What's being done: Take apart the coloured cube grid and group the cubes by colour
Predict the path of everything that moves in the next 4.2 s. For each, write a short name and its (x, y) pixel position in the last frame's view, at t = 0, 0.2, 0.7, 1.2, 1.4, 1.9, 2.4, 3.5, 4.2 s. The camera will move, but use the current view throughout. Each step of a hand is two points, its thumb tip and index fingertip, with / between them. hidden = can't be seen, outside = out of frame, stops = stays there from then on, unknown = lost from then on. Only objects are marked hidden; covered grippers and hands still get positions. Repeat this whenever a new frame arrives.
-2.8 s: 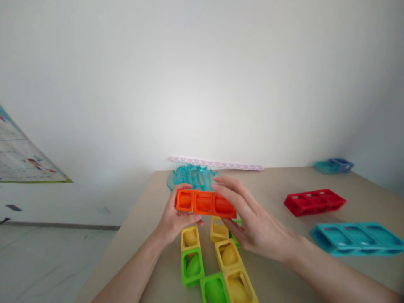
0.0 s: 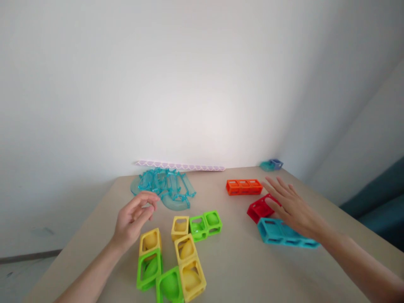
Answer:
orange three-cube bar: (244, 187) (244, 187) (252, 188) (256, 190) (256, 191) (255, 191) (255, 192) (255, 191) (259, 194)
light blue three-cube bar: (287, 233) (284, 235) (281, 233) (280, 237) (288, 252) (287, 250) (285, 243) (279, 241) hidden
left hand: (154, 208)/(158, 201) (200, 207)/(213, 205) (246, 194)/(252, 187) (260, 210)/(254, 189) (260, 207)/(255, 190) (252, 198)/(255, 191) (257, 204)/(254, 190) (260, 204)/(253, 189) (261, 207)/(259, 192)
right hand: (266, 203)/(259, 186) (269, 223)/(263, 201) (264, 224)/(260, 203) (263, 229)/(267, 199) (267, 242)/(264, 206) (269, 244)/(261, 210) (270, 236)/(263, 207) (268, 234)/(260, 203) unknown

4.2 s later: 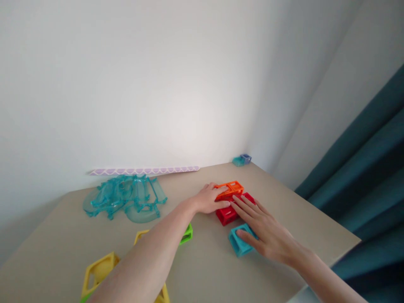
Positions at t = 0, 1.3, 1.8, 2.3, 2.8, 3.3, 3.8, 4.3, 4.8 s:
green cube: (163, 244) (163, 244) (150, 237) (146, 234) (148, 235) (160, 216) (154, 217) (151, 221) (154, 219)
green cube: (186, 234) (186, 234) (170, 235) (173, 226) (171, 227) (181, 214) (177, 219) (175, 223) (177, 229)
green cube: (86, 297) (86, 297) (86, 297) (86, 297) (86, 297) (86, 297) (86, 297) outside (102, 302)
yellow cube: (141, 236) (141, 236) (129, 241) (122, 248) (124, 248) (119, 247) (121, 251) (120, 246) (129, 235)
yellow cube: (102, 270) (102, 270) (102, 270) (102, 270) (102, 270) (102, 270) (107, 289) (105, 283) (112, 268)
left hand: (231, 204)/(230, 188) (164, 183)/(171, 184) (132, 225)/(143, 221) (132, 238)/(145, 227) (133, 236)/(146, 228) (126, 235)/(137, 228) (130, 273)/(148, 238) (126, 271)/(149, 226) (131, 252)/(143, 219)

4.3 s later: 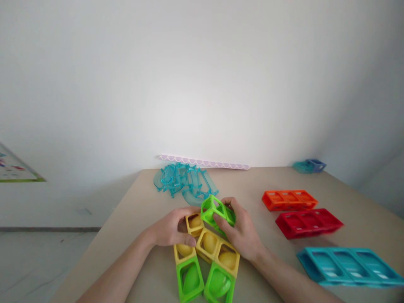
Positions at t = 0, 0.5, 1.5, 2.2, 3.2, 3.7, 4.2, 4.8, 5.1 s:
green cube: (211, 210) (219, 209) (215, 208) (203, 211) (194, 209) (197, 217) (190, 208) (188, 215) (175, 208)
green cube: (227, 218) (233, 225) (231, 219) (223, 210) (219, 213) (218, 223) (209, 213) (208, 214) (196, 199)
green cube: (190, 279) (184, 264) (180, 287) stops
yellow cube: (194, 224) (196, 217) (205, 232) (204, 236) stops
yellow cube: (185, 250) (184, 239) (186, 257) stops
yellow cube: (208, 244) (208, 244) (207, 259) stops
left hand: (199, 247)/(210, 214) (196, 231)/(201, 206) (205, 250)/(214, 220) (200, 224)/(199, 204) (199, 224)/(196, 204) (203, 231)/(200, 214) (201, 223)/(190, 204) (200, 229)/(203, 210) (188, 209)/(186, 196)
right hand: (216, 214)/(220, 208) (224, 216)/(229, 209) (220, 217)/(226, 207) (219, 217)/(218, 199) (218, 215)/(212, 203) (222, 211)/(216, 222) (220, 222)/(215, 199) (215, 228)/(217, 195) (221, 232)/(215, 214)

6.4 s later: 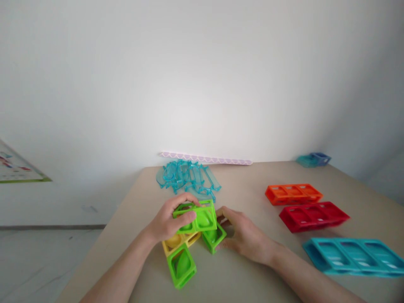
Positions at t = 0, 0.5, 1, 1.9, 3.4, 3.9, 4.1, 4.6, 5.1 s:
green cube: (185, 219) (180, 213) (194, 220) (195, 217) (190, 208) (195, 216) (196, 216) (194, 216) (198, 219)
green cube: (205, 216) (199, 207) (209, 205) (203, 198) (189, 190) (198, 196) (198, 196) (196, 195) (201, 199)
green cube: (214, 237) (228, 221) (233, 210) (220, 230) (209, 209) (216, 218) (217, 218) (214, 216) (218, 219)
green cube: (181, 266) (181, 266) (181, 266) (181, 266) (191, 281) (195, 277) (196, 276) (207, 286) (196, 272)
left hand: (196, 213)/(199, 208) (189, 203)/(192, 200) (198, 217)/(202, 194) (199, 225)/(205, 196) (203, 211)/(192, 185) (208, 223)/(198, 192) (208, 223)/(198, 192) (208, 220)/(198, 193) (213, 226)/(202, 193)
right hand: (215, 247)/(212, 225) (226, 225)/(223, 220) (224, 213)/(227, 208) (226, 221)/(217, 212) (203, 300)/(195, 272) (209, 284)/(193, 298) (210, 283)/(194, 295) (217, 285)/(202, 287) (212, 275)/(208, 273)

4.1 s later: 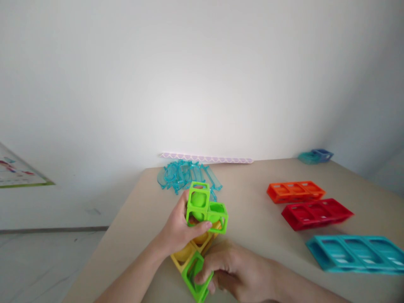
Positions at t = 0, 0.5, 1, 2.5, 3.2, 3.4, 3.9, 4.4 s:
green cube: (197, 216) (196, 216) (200, 219) (199, 223) (199, 222) (199, 223) (204, 219) (218, 199)
green cube: (199, 196) (197, 196) (202, 200) (204, 202) (201, 200) (203, 202) (212, 198) (228, 181)
green cube: (218, 218) (216, 216) (219, 219) (220, 228) (219, 228) (220, 231) (225, 228) (237, 213)
green cube: (198, 277) (208, 287) (197, 273) (234, 211) (224, 207) (226, 208) (234, 207) (248, 196)
yellow cube: hidden hidden hidden hidden hidden hidden (193, 217) (199, 231)
left hand: (210, 223)/(199, 192) (209, 220)/(199, 193) (215, 226)/(203, 193) (213, 231)/(204, 197) (212, 228)/(202, 195) (212, 231)/(202, 195) (214, 243)/(195, 192) (216, 243)/(222, 232)
right hand: (213, 283)/(197, 295) (219, 285)/(204, 288) (214, 275)/(210, 273) (232, 212)/(241, 223) (229, 222)/(235, 199) (223, 221)/(227, 191) (223, 215)/(224, 199) (239, 197)/(237, 189)

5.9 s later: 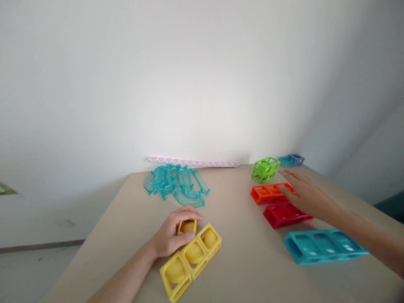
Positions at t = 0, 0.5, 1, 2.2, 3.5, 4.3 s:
yellow cube: (187, 227) (187, 229) (187, 228) (188, 229) (180, 209) (205, 194)
yellow cube: (176, 276) (176, 276) (176, 276) (176, 276) (160, 258) (177, 264)
yellow cube: (194, 255) (194, 255) (194, 255) (194, 255) (180, 245) (192, 243)
yellow cube: (210, 239) (210, 239) (210, 239) (210, 239) (197, 235) (203, 226)
left hand: (196, 234)/(204, 222) (196, 235)/(204, 223) (196, 235)/(205, 223) (196, 235)/(204, 224) (181, 209)/(184, 198) (197, 233)/(197, 223)
right hand: (280, 185)/(276, 173) (284, 207)/(272, 192) (304, 224)/(293, 200) (263, 166)/(259, 157) (190, 257)/(189, 227) (212, 199)/(207, 200)

